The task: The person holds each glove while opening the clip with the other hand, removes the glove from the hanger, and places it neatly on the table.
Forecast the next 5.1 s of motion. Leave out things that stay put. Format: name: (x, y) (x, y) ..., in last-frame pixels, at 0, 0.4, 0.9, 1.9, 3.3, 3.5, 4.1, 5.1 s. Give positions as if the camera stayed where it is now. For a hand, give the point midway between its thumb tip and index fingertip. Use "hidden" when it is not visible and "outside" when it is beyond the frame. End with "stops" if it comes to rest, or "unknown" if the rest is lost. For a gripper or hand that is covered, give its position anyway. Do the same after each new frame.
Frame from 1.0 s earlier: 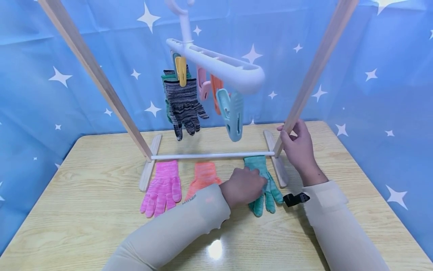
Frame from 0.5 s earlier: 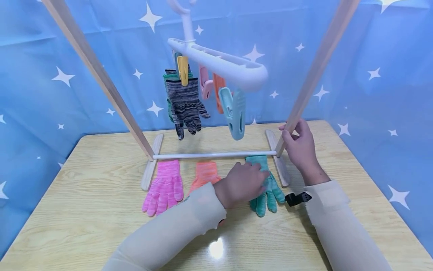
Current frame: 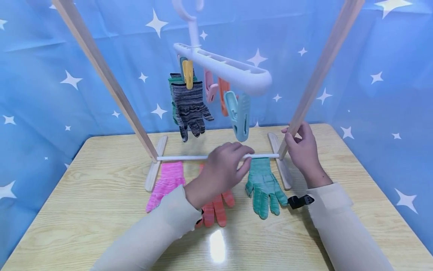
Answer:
black and grey striped glove: (190, 108) (190, 108) (190, 108) (191, 108) (195, 114) (195, 114) (195, 116) (196, 120)
white hanger with coloured clips: (216, 64) (216, 64) (216, 64) (216, 64) (218, 65) (220, 65) (225, 62) (233, 49)
left hand: (258, 156) (225, 137) (198, 122) (184, 106) (192, 116) (193, 117) (194, 120) (194, 129)
right hand: (294, 126) (294, 126) (294, 126) (294, 127) (294, 128) (293, 128) (293, 128) (274, 132)

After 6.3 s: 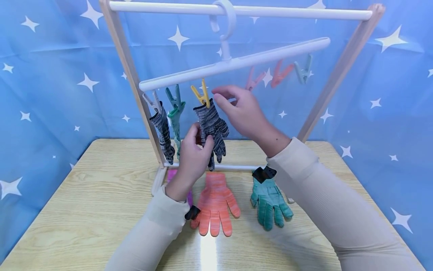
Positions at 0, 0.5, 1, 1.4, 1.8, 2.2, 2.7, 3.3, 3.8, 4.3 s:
white hanger with coloured clips: (235, 64) (240, 63) (238, 64) (238, 64) (238, 64) (241, 64) (243, 64) (247, 64) stops
right hand: (218, 93) (215, 86) (207, 85) (203, 88) (204, 89) (203, 88) (204, 89) stops

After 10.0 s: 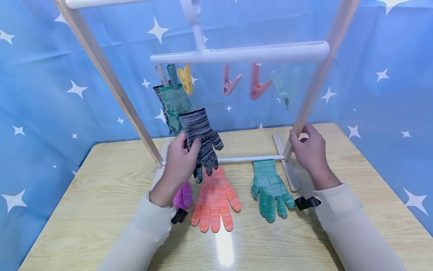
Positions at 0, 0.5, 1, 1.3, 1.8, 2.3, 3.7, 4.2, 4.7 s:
black and grey striped glove: (201, 140) (190, 160) (184, 185) (166, 188) (149, 185) (146, 181) (148, 175) (139, 174) (139, 174)
left hand: (204, 138) (186, 147) (162, 159) (148, 164) (140, 165) (137, 168) (144, 162) (141, 161) (140, 161)

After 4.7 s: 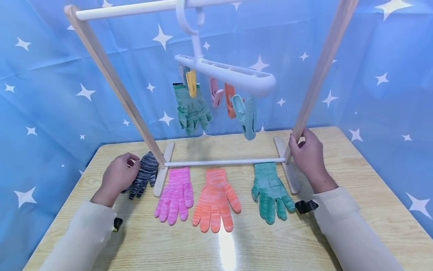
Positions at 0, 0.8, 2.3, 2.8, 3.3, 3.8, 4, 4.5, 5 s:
green knit glove: (193, 108) (193, 108) (190, 110) (191, 113) (189, 119) (190, 123) (190, 127) (187, 129) (184, 133)
white hanger with coloured clips: (219, 71) (219, 71) (226, 67) (226, 68) (225, 67) (227, 60) (228, 59) (216, 56) (199, 60)
left hand: (143, 161) (168, 136) (184, 104) (189, 110) (193, 115) (196, 120) (196, 120) (192, 123) (191, 126)

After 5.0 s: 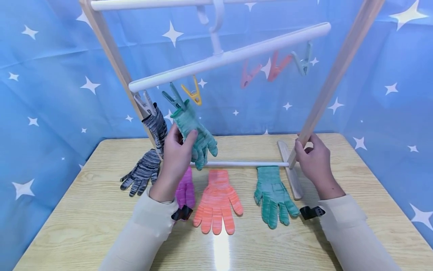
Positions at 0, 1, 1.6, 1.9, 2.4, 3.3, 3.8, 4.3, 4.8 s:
green knit glove: (195, 132) (199, 136) (200, 136) (201, 137) (208, 143) stops
white hanger with coloured clips: (230, 57) (233, 56) (233, 55) (234, 54) (238, 52) (239, 49) stops
left hand: (199, 126) (204, 129) (205, 128) (206, 128) (209, 130) (210, 133) stops
right hand: (303, 136) (305, 137) (238, 131) (216, 119) (193, 107) (192, 105) (192, 106) (194, 104) (195, 103)

